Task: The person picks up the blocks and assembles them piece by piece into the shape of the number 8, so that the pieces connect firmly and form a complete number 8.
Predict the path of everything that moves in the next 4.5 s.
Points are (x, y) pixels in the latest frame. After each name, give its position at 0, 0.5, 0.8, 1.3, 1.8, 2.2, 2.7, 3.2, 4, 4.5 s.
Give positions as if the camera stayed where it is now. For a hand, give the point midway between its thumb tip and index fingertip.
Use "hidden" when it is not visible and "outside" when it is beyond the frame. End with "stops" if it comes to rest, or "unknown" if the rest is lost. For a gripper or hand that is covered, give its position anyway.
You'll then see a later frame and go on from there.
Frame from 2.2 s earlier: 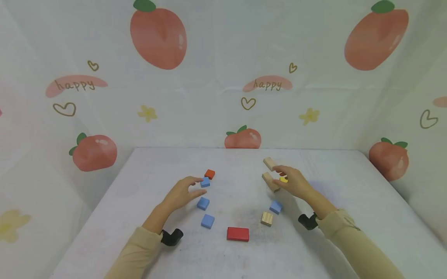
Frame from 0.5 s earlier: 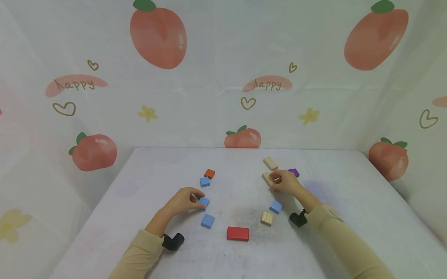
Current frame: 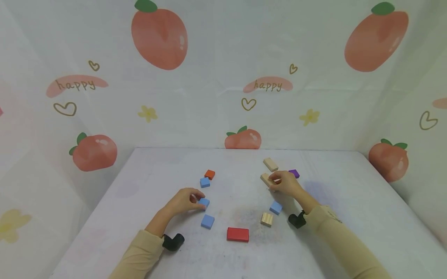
long natural wooden block: (268, 181) (267, 182) (267, 182) (266, 181) (261, 181) (256, 182) (250, 184) (247, 185) (246, 189) (245, 189)
right hand: (268, 185) (268, 185) (268, 185) (267, 184) (262, 182) (258, 183) (251, 185) (248, 185) (246, 189) (246, 188)

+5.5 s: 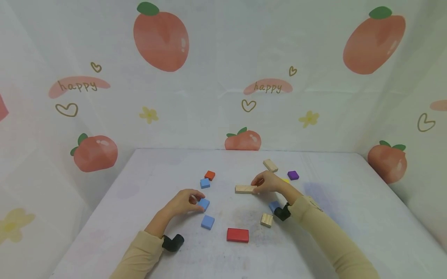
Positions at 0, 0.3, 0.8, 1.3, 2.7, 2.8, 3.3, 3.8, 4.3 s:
small blue square block: (204, 205) (204, 204) (206, 200) (213, 192) (228, 182) (228, 182) stops
left hand: (201, 206) (201, 206) (203, 201) (210, 195) (225, 183) (226, 183) stops

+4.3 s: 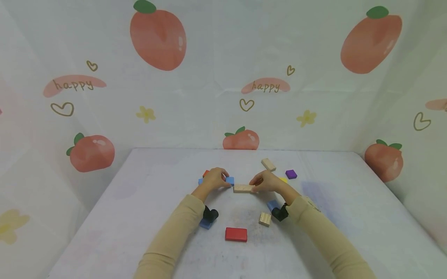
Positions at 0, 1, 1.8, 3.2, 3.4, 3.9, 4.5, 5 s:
small blue square block: (206, 223) (206, 223) (206, 223) (206, 223) (206, 223) (207, 222) (208, 218) (208, 212)
left hand: (228, 183) (228, 183) (228, 180) (204, 218) (202, 222) (202, 224) (203, 220) (205, 214)

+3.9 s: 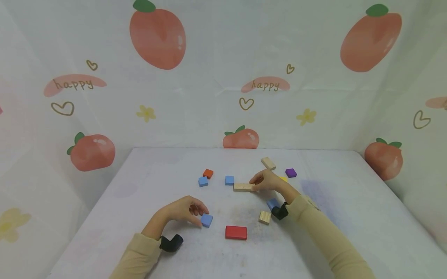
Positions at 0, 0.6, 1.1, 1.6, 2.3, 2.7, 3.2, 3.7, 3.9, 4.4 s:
small blue square block: (207, 220) (208, 216) (208, 211) (213, 203) (220, 198) (225, 196) (229, 194) stops
left hand: (202, 222) (203, 218) (205, 213) (210, 205) (216, 199) (222, 197) (225, 196) stops

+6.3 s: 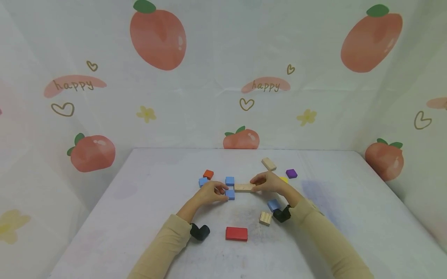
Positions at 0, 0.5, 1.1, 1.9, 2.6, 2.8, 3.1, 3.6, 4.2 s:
small yellow square block: (284, 179) (284, 179) (284, 179) (284, 179) (282, 182) (282, 182) (282, 181) (280, 181) (272, 180)
right hand: (249, 187) (255, 186) (274, 181) (285, 183) (284, 185) (285, 184) (285, 184) (280, 182) (274, 181)

